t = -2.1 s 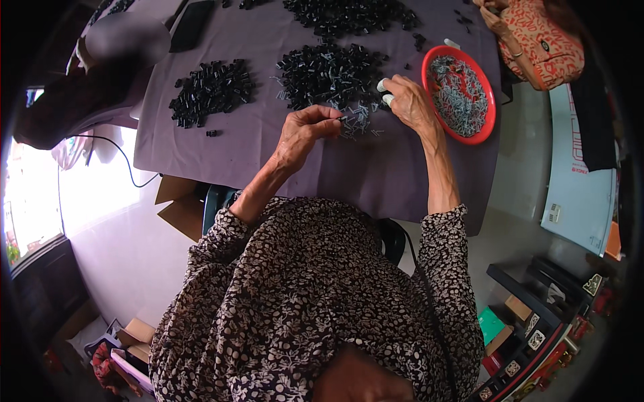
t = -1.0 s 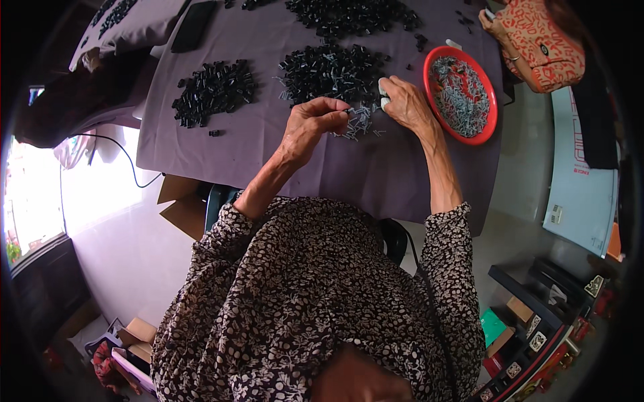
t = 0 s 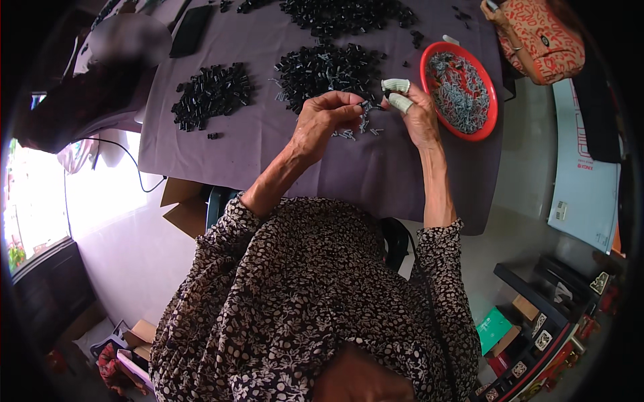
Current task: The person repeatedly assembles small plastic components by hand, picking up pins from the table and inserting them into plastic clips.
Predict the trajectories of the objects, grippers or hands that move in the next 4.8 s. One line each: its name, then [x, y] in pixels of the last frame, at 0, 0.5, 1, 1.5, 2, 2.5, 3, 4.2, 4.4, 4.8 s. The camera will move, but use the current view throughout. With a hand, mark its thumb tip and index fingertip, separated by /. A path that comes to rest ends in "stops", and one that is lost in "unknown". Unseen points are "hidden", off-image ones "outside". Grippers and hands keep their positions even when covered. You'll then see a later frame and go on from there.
black plastic clip with pin: [363, 104] [368, 96] [370, 99] [364, 99] [364, 100] [362, 125] hidden hidden hidden hidden
black plastic clip piece: [386, 92] [383, 92] [374, 96] [366, 97] [366, 100] [364, 125] hidden hidden hidden hidden
black plastic clip: hidden hidden hidden hidden hidden hidden hidden [387, 104] [388, 105] [380, 116]
left hand: [358, 106]/[359, 104] [362, 100]/[365, 97] [366, 103]/[367, 98] [362, 103]/[363, 98] [358, 102]/[361, 104] [357, 122]/[358, 124] [356, 148]/[358, 151] [274, 101]/[271, 89] [342, 112]/[343, 101] [376, 117]/[378, 114]
right hand: [390, 98]/[383, 87] [390, 98]/[389, 86] [384, 101]/[380, 89] [379, 101]/[375, 91] [373, 113]/[371, 92] [371, 131]/[368, 123] [351, 150]/[367, 146] [391, 109]/[391, 103] [393, 111]/[390, 107] [388, 124]/[387, 115]

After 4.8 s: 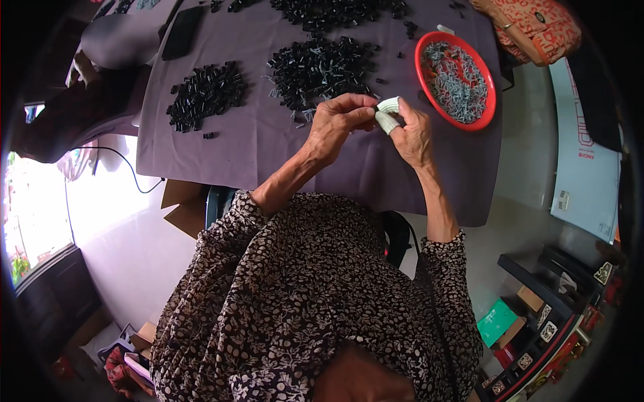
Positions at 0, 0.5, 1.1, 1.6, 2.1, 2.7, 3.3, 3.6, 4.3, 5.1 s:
black plastic clip: [375, 109] [358, 106] [366, 101] [356, 93] [354, 91] [344, 94] [339, 90] [343, 93] [352, 117] [336, 115]
small grey pin: hidden [374, 100] [370, 102] [358, 94] [357, 92] [353, 95] [350, 98] [348, 94] [354, 116] hidden
left hand: [371, 110]/[374, 107] [352, 105]/[356, 104] [361, 105]/[366, 101] [355, 98]/[356, 98] [351, 95]/[353, 95] [337, 99]/[337, 96] [331, 90]/[332, 86] [333, 91]/[337, 87] [344, 114]/[346, 111] [332, 120]/[334, 117]
right hand: [385, 116]/[383, 108] [386, 97]/[388, 92] [377, 108]/[372, 106] [372, 101]/[368, 89] [366, 97]/[367, 88] [371, 97]/[368, 96] [361, 103]/[359, 97] [363, 103]/[360, 94] [369, 122]/[372, 115] [386, 93]/[385, 88]

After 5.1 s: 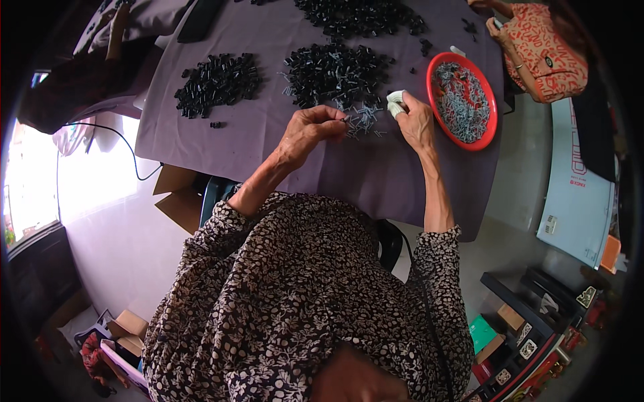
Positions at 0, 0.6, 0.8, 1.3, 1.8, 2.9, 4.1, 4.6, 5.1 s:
black plastic clip: [346, 120] [342, 112] [341, 111] [347, 105] [369, 95] [388, 96] [377, 99] [375, 99] [375, 94]
small grey pin: hidden hidden hidden hidden [371, 93] [389, 93] hidden hidden hidden
black plastic clip piece: hidden hidden [369, 86] [385, 94] [386, 89] [395, 91] [379, 99] [375, 98] [376, 92]
left hand: [342, 124]/[345, 122] [341, 119]/[342, 116] [340, 117]/[341, 114] [345, 110]/[346, 107] [364, 101]/[367, 99] [381, 101]/[385, 97] [376, 105]/[376, 99] [374, 105]/[374, 101] [366, 97]/[368, 97]
right hand: [395, 105]/[395, 99] [376, 90]/[379, 86] [367, 89]/[373, 84] [379, 96]/[382, 91] [396, 88]/[387, 81] [404, 93]/[399, 83] [389, 100]/[385, 91] [384, 96]/[378, 89] [378, 107]/[382, 84]

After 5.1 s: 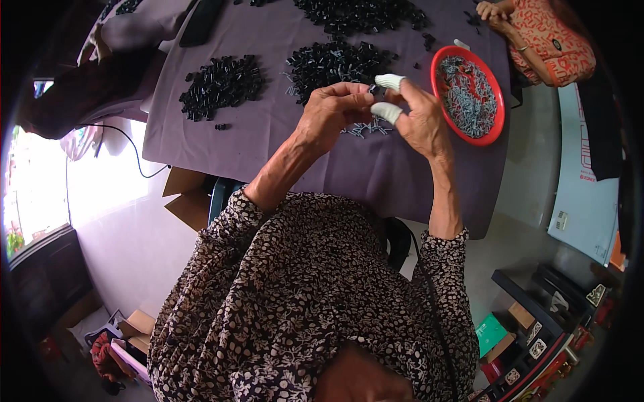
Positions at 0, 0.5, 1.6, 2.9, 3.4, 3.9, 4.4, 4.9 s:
black plastic clip: [376, 91] [373, 102] hidden hidden hidden [259, 99] stops
black plastic clip piece: [378, 89] [374, 102] hidden hidden hidden hidden hidden hidden
black plastic clip: hidden hidden hidden hidden hidden hidden [391, 100] [375, 120]
left hand: [368, 95]/[370, 95] [361, 104]/[368, 100] [362, 129]/[363, 131] [262, 102]/[259, 94] [276, 100]/[273, 92] [338, 125]/[339, 118] [350, 125]/[351, 118] [371, 118]/[371, 117]
right hand: [381, 104]/[384, 81] [385, 112]/[381, 97] [367, 133]/[374, 131] [403, 114]/[398, 109] [406, 102]/[401, 96] [397, 101]/[397, 97] [389, 103]/[392, 99] [381, 125]/[384, 117]

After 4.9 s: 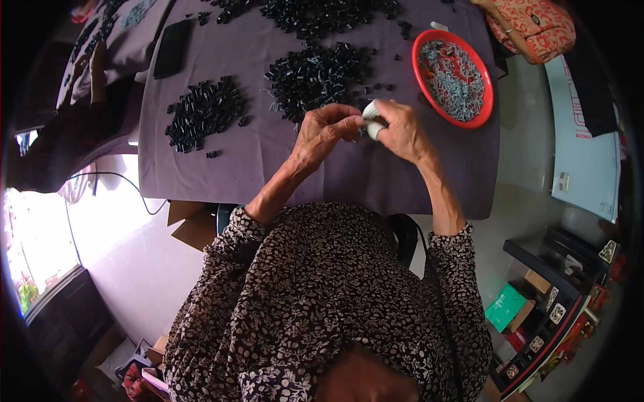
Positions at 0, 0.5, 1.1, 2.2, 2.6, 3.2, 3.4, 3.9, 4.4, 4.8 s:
black plastic clip: [363, 122] [347, 121] [350, 114] [357, 122] [357, 124] [358, 127] [358, 128] [354, 133] [343, 125] [331, 119]
small grey pin: hidden hidden [363, 112] [358, 123] [359, 125] [360, 129] [360, 131] hidden hidden hidden
left hand: [358, 121]/[359, 119] [338, 123]/[345, 118] [340, 112]/[343, 106] [351, 122]/[354, 116] [352, 126]/[354, 118] [352, 128]/[354, 120] [351, 128]/[354, 121] [348, 137]/[353, 129] [339, 127]/[343, 125] [328, 123]/[331, 120]
right hand: [370, 125]/[371, 117] [381, 96]/[380, 91] [372, 110]/[368, 104] [369, 127]/[365, 116] [372, 129]/[365, 118] [372, 132]/[362, 111] [372, 133]/[361, 111] [364, 137]/[355, 120] [379, 90]/[376, 83] [370, 99]/[363, 92]

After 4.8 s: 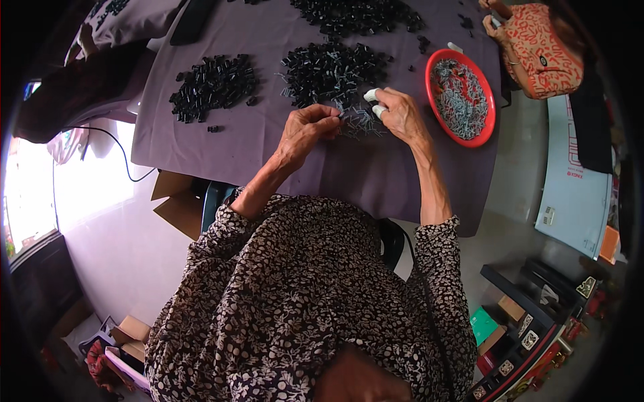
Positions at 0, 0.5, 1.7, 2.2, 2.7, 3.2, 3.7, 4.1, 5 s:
black plastic clip: [340, 116] [346, 111] [383, 77] [377, 80] [376, 84] [379, 101] hidden hidden hidden
black plastic clip piece: hidden [377, 103] [393, 73] [380, 79] [377, 81] [382, 102] hidden hidden hidden
left hand: [336, 118]/[340, 117] [343, 112]/[346, 111] [374, 83]/[379, 78] [371, 85]/[372, 78] [371, 88]/[372, 88] [371, 98]/[373, 99] [371, 123]/[370, 125] [362, 145]/[362, 147] [317, 104]/[317, 97]
right hand: [380, 105]/[374, 96] [382, 105]/[381, 98] [402, 77]/[395, 62] [395, 81]/[388, 67] [383, 84]/[383, 69] [380, 104]/[384, 101] [368, 123]/[382, 124] [360, 145]/[373, 144] [382, 105]/[386, 100]

